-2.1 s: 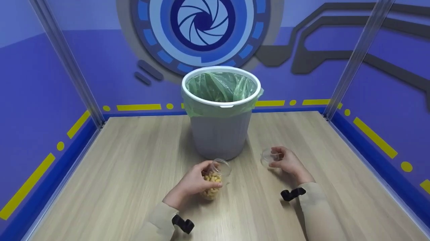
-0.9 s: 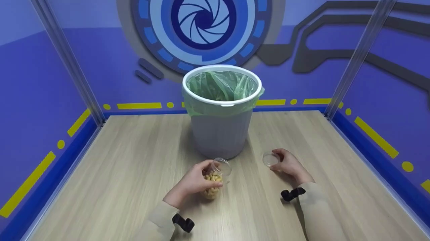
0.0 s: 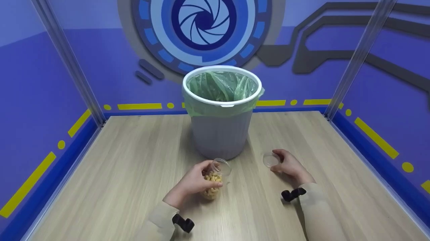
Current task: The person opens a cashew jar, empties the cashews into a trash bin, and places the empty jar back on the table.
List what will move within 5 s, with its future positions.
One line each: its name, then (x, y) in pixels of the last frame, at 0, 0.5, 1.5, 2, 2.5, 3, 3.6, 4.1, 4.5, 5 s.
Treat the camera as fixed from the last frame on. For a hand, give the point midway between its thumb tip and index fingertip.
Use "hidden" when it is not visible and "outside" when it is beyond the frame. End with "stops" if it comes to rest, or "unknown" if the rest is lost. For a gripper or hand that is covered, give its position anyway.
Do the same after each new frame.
clear plastic jar: (216, 178) (215, 178) (205, 161) (196, 144) (191, 130) (183, 109) (179, 85) (179, 77) (182, 73) (185, 72)
cashews: (212, 184) (212, 184) (203, 167) (194, 151) (189, 136) (180, 116) (174, 96) (182, 91) (189, 87) (196, 82)
left hand: (223, 177) (223, 176) (212, 158) (204, 141) (200, 126) (193, 109) (190, 85) (192, 78) (194, 78) (195, 74)
right hand: (273, 162) (273, 158) (279, 126) (273, 99) (261, 85) (258, 87) stops

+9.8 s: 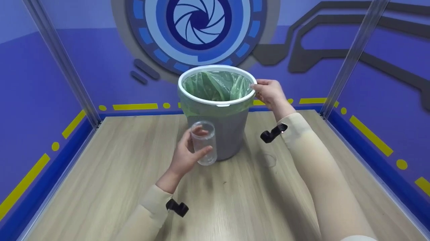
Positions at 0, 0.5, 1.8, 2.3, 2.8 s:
clear plastic jar: (204, 143) (217, 163) (221, 179) stops
left hand: (209, 139) (224, 162) (228, 178) (226, 179) (225, 177)

